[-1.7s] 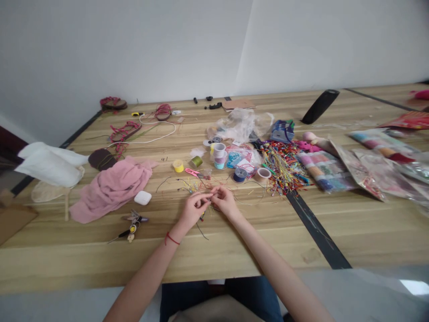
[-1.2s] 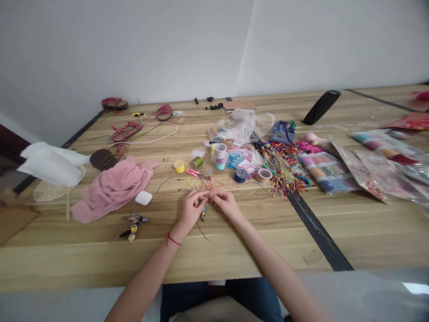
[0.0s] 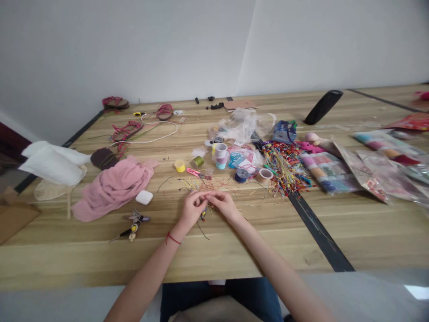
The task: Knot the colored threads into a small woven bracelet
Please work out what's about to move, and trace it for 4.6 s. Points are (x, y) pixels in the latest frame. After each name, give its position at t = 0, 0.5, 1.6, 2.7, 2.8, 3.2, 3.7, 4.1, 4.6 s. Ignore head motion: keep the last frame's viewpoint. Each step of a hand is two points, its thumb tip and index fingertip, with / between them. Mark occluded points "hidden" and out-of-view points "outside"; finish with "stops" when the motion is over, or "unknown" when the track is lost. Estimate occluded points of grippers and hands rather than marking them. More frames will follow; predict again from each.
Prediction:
right hand: (206, 197)/(205, 197) (207, 196)/(211, 195) (204, 199)/(203, 198) (206, 197)/(215, 190) (207, 198)/(218, 191) (208, 197)/(209, 190) (208, 197)/(208, 198) stops

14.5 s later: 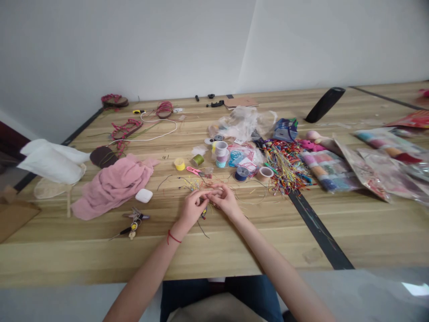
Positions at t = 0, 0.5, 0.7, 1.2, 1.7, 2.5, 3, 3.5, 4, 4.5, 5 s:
right hand: (208, 195)/(212, 188) (208, 195)/(212, 188) (208, 196)/(212, 188) (207, 197)/(208, 194) stops

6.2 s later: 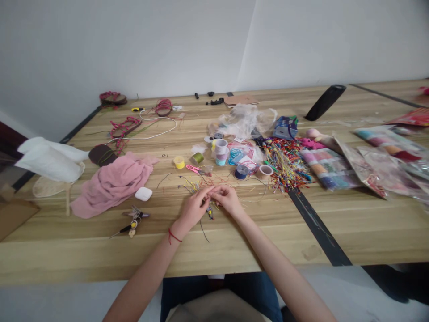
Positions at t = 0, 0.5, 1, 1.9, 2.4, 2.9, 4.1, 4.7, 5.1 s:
right hand: (207, 193)/(211, 195) (207, 194)/(208, 196) (206, 196)/(208, 196) (206, 194)/(208, 195) (208, 194)/(208, 196) (211, 195)/(210, 195) (207, 195)/(209, 197) (210, 188)/(213, 192) (223, 179)/(225, 184)

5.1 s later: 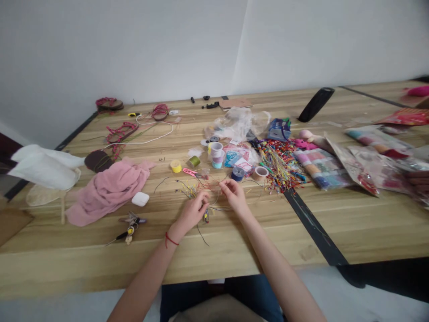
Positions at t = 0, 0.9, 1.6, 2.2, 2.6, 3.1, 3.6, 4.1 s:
left hand: (207, 204)/(210, 198) (204, 205)/(209, 193) (207, 207)/(215, 207) (204, 202)/(207, 201) (212, 213)/(213, 205) (198, 211)/(202, 213) (207, 209)/(206, 209) (207, 207)/(208, 208)
right hand: (220, 182)/(223, 186) (215, 188)/(215, 185) (212, 190)/(210, 187) (220, 184)/(218, 182) (222, 185)/(220, 183) (225, 184)/(222, 184) (221, 190)/(218, 188) (219, 194)/(214, 191)

